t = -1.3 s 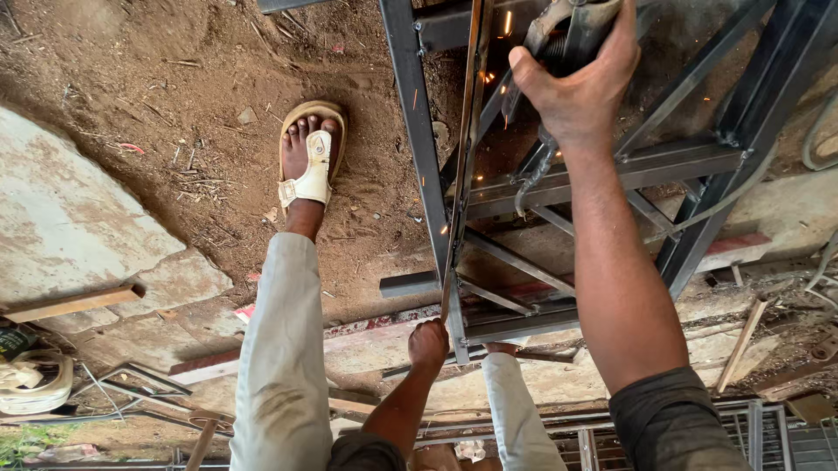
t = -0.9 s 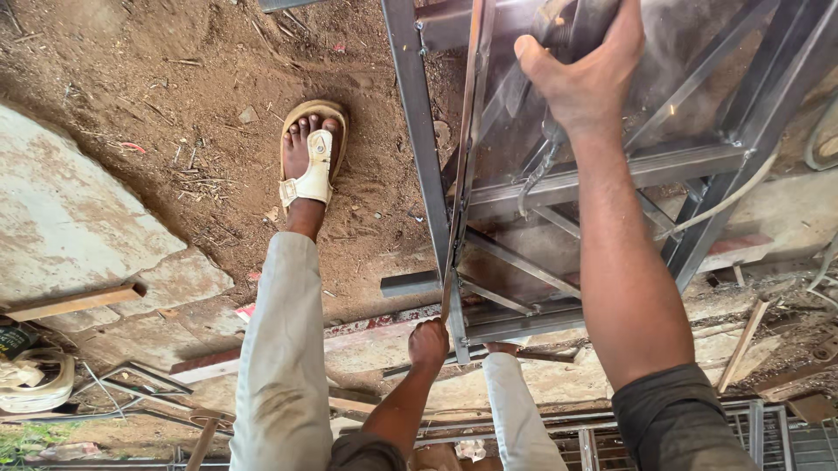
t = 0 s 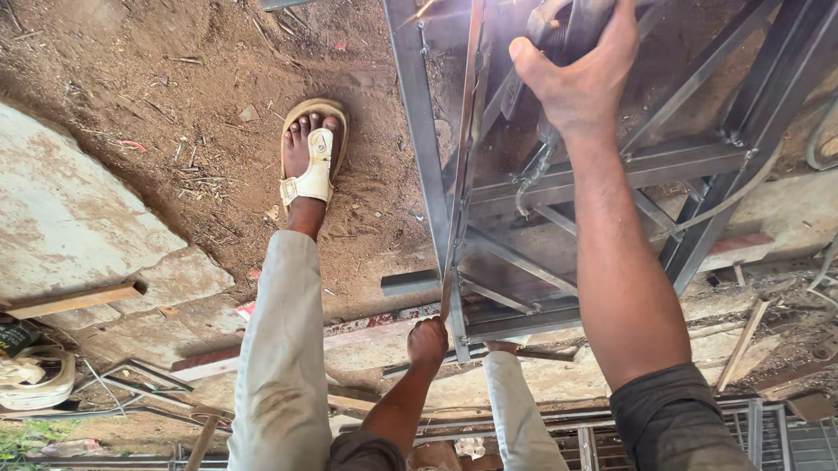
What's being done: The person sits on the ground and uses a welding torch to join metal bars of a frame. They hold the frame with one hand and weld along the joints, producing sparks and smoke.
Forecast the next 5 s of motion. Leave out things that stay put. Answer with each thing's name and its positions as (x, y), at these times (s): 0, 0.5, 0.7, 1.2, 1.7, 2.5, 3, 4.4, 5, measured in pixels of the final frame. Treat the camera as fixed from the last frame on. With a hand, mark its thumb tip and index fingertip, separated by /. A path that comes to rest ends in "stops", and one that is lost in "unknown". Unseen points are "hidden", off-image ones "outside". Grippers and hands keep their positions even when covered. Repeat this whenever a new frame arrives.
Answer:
right hand: (519, 46)/outside (521, 45)/outside (520, 46)/outside (523, 41)/outside (517, 50)/(570, 4) (520, 56)/outside (518, 51)/(571, 2) (514, 53)/outside (512, 46)/outside

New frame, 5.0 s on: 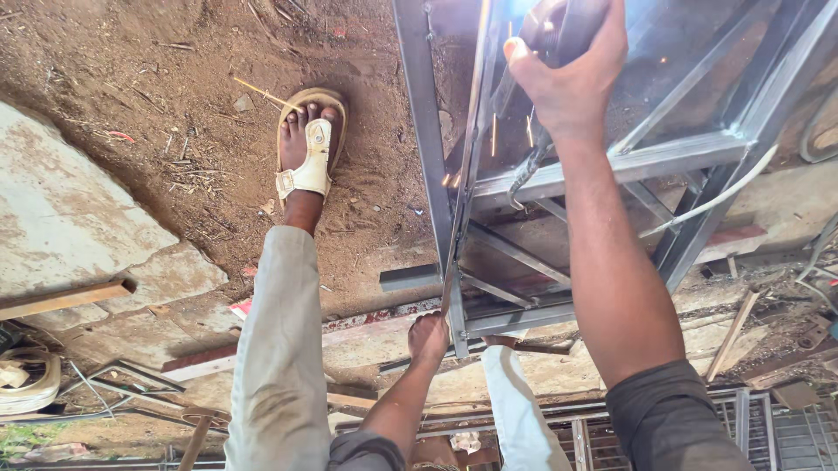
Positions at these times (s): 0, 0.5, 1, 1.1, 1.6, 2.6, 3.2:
welding electrode holder with cable: (566, 31) (568, 29) (571, 17) (570, 17) (572, 17) (687, 139) (597, 389)
right hand: (515, 45)/outside (522, 46)/outside (523, 25)/outside (524, 28)/outside (529, 24)/outside (605, 189)/(688, 146) (566, 411)/(599, 388)

